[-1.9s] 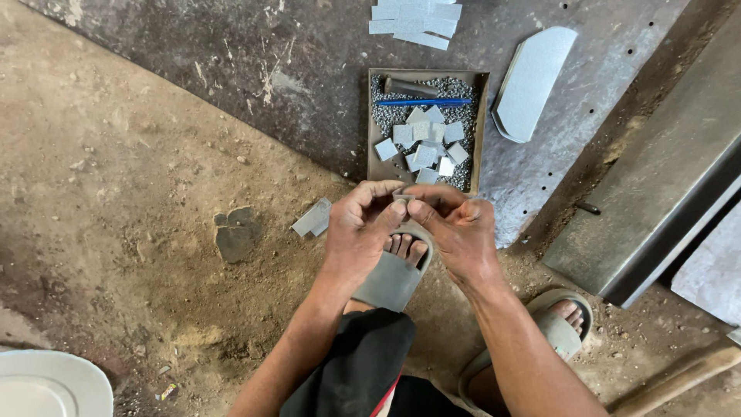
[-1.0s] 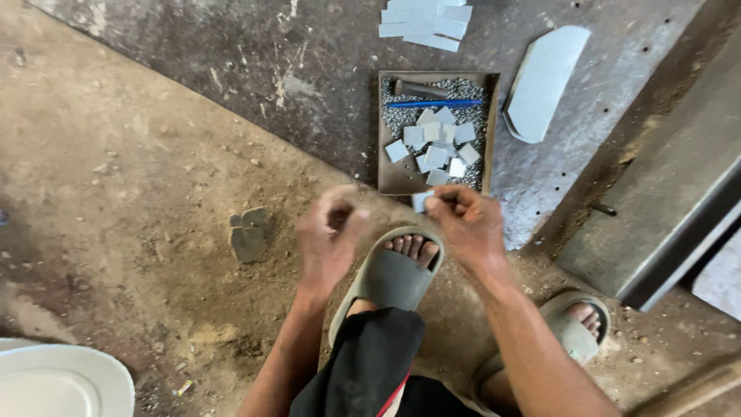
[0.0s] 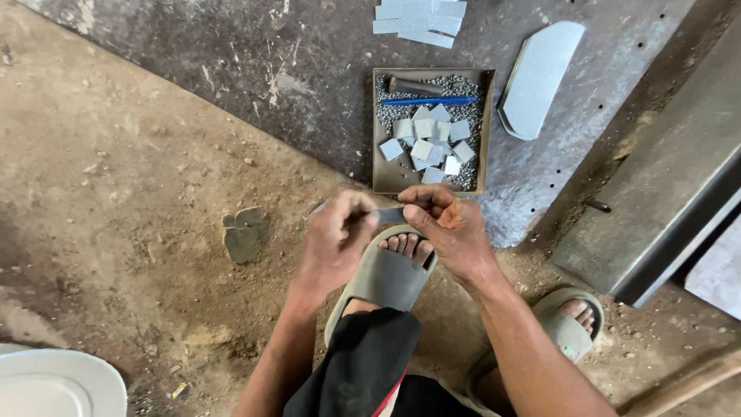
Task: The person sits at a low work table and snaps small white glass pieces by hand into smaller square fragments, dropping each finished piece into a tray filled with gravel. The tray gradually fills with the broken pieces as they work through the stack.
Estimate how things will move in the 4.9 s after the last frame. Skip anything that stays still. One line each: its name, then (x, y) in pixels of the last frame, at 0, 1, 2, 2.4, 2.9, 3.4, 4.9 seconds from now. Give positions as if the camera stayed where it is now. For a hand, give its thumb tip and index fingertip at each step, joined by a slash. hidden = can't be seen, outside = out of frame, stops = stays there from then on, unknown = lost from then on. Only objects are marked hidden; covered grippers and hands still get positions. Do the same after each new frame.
small silver-gray strip: (390, 215) (410, 219) (415, 193) (414, 197) (432, 183) (428, 134) (428, 134)
small silver-gray strip: hidden hidden hidden hidden hidden (323, 220) (416, 235)
left hand: (367, 216)/(366, 216) (395, 214)/(403, 212) (407, 196)/(411, 189) (411, 203)/(412, 199) (342, 211)/(327, 198) (316, 229)/(302, 221) (400, 228)/(405, 219)
right hand: (415, 210)/(413, 201) (432, 212)/(420, 212) (421, 206)/(423, 189) (419, 206)/(421, 200) (438, 191)/(440, 185) (440, 191)/(441, 185) (433, 225)/(423, 227)

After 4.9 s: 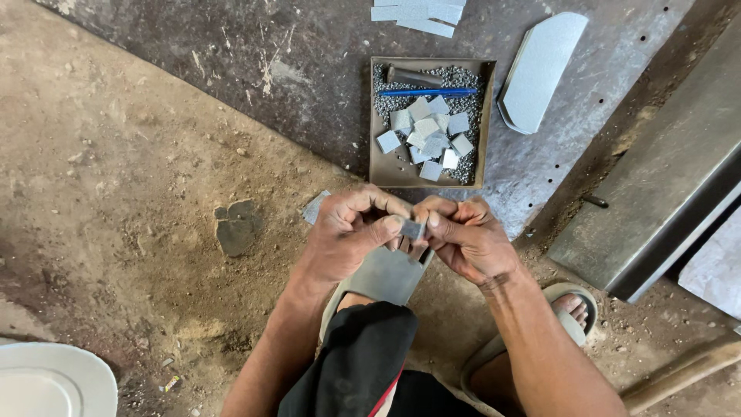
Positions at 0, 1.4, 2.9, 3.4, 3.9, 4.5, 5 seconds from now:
small silver-gray strip: (412, 229) (411, 194) (413, 161) stops
small silver-gray strip: hidden hidden (405, 207) (426, 192) (423, 209) (428, 198) (417, 189)
left hand: (397, 222)/(402, 212) (407, 201)/(406, 197) (375, 199)/(370, 198) (403, 186)/(397, 185) (402, 201)/(410, 201) (411, 187)/(415, 186) (413, 197)/(416, 186)
right hand: (430, 219)/(420, 221) (413, 204)/(414, 196) (427, 199)/(421, 193) (446, 192)/(430, 193) (448, 202)/(434, 202) (437, 197)/(428, 193) (420, 203)/(423, 179)

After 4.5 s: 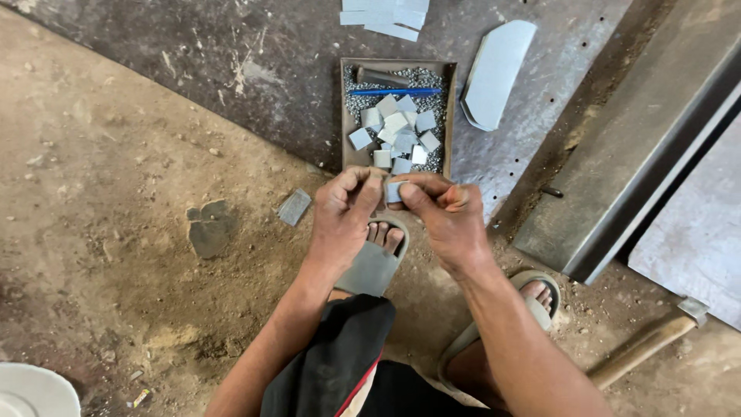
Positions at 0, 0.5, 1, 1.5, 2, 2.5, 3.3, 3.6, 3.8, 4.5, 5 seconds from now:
small silver-gray strip: (396, 192) (386, 184) (386, 187) (406, 167) (391, 118) stops
small silver-gray strip: hidden hidden hidden hidden hidden (288, 207) (384, 196) (382, 203) (376, 214) (372, 180) (378, 189)
left hand: (380, 183)/(385, 183) (383, 193)/(386, 183) (386, 196)/(384, 190) (299, 207)/(281, 197) (283, 221)/(274, 217) (287, 215)/(282, 214) (370, 194)/(372, 193) (367, 202)/(370, 199) (363, 206)/(368, 202) (370, 193)/(374, 179) (377, 198)/(377, 191)
right hand: (406, 192)/(397, 189) (390, 199)/(392, 176) (392, 193)/(393, 188) (413, 177)/(415, 163) (406, 183)/(408, 170) (389, 198)/(386, 194) (409, 195)/(400, 193) (405, 205)/(398, 201) (398, 211)/(392, 210) (382, 199)/(387, 176) (384, 196)/(387, 190)

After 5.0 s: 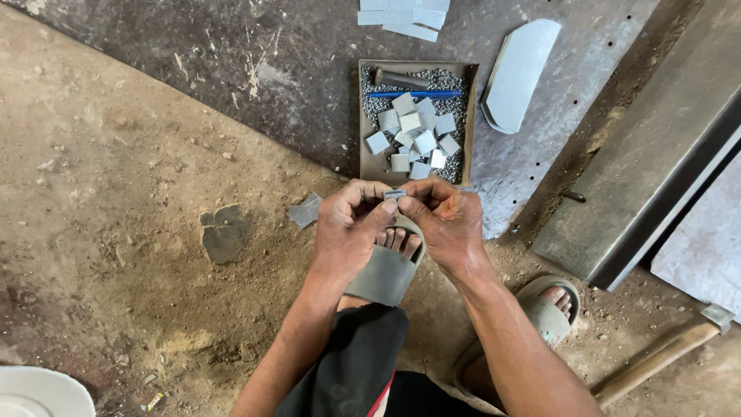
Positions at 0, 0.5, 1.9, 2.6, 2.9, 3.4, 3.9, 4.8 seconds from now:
small silver-gray strip: (395, 195) (419, 168) (422, 145) stops
small silver-gray strip: hidden hidden (395, 197) (403, 199) (392, 190) (399, 189) (390, 186) (389, 169)
left hand: (393, 203)/(392, 196) (295, 216)/(285, 199) (375, 195)/(385, 193) (389, 193)/(391, 191) (383, 196)/(390, 186) (393, 199)/(393, 188) (384, 190)/(385, 182) (296, 226)/(279, 215)
right hand: (399, 201)/(402, 194) (422, 181)/(428, 162) (419, 195)/(408, 191) (408, 200)/(399, 198) (400, 199)/(399, 189) (401, 203)/(402, 193) (400, 200)/(405, 186) (403, 197)/(402, 198)

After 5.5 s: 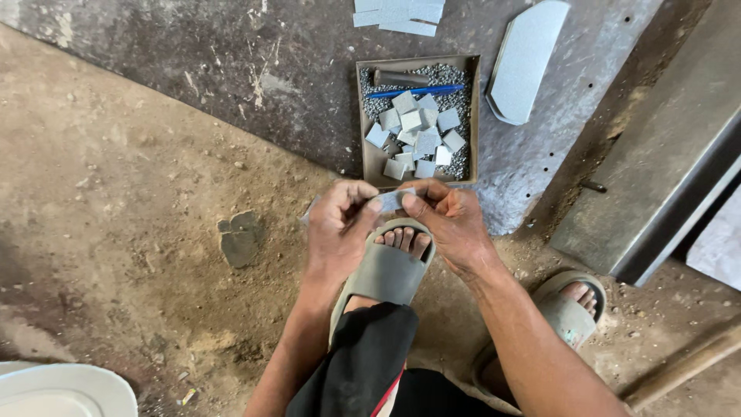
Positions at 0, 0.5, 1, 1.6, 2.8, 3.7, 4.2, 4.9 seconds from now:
small silver-gray strip: (394, 200) (408, 199) (413, 232) (405, 183) (409, 136) hidden hidden hidden
small silver-gray strip: hidden hidden hidden hidden (316, 212) (407, 191) (410, 197) (416, 234)
left hand: (375, 204)/(374, 199) (390, 198)/(388, 194) (396, 212)/(398, 204) (404, 197)/(405, 185) (308, 227)/(295, 221) (388, 191)/(385, 189) (387, 195)/(392, 192) (396, 210)/(395, 199)
right hand: (414, 198)/(407, 194) (430, 197)/(420, 191) (428, 216)/(424, 219) (414, 198)/(416, 176) (430, 178)/(441, 159) (420, 193)/(414, 188) (435, 192)/(421, 187) (422, 209)/(412, 214)

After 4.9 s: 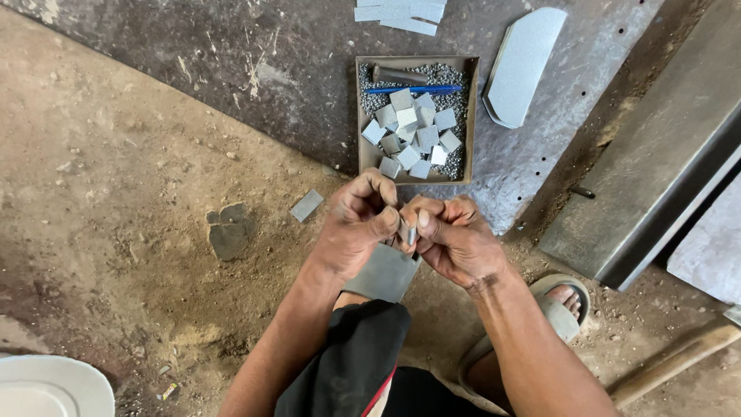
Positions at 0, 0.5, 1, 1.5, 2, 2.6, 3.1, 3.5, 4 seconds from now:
small silver-gray strip: (409, 233) (400, 181) (401, 188) (408, 186) (408, 136) stops
small silver-gray strip: (306, 205) (306, 205) (306, 205) (317, 207) (326, 208) (393, 201) (392, 221) (402, 195) (398, 188)
left hand: (390, 207)/(390, 197) (397, 193)/(400, 182) (398, 198)/(398, 190) (319, 195)/(304, 191) (315, 210)/(311, 208) (379, 200)/(382, 194) (372, 211)/(376, 204) (388, 195)/(390, 189) (396, 198)/(395, 187)
right hand: (416, 208)/(405, 213) (407, 197)/(413, 175) (405, 197)/(405, 193) (414, 186)/(418, 179) (411, 197)/(410, 190) (414, 199)/(402, 196) (413, 212)/(403, 213) (411, 201)/(403, 195) (402, 203)/(402, 185)

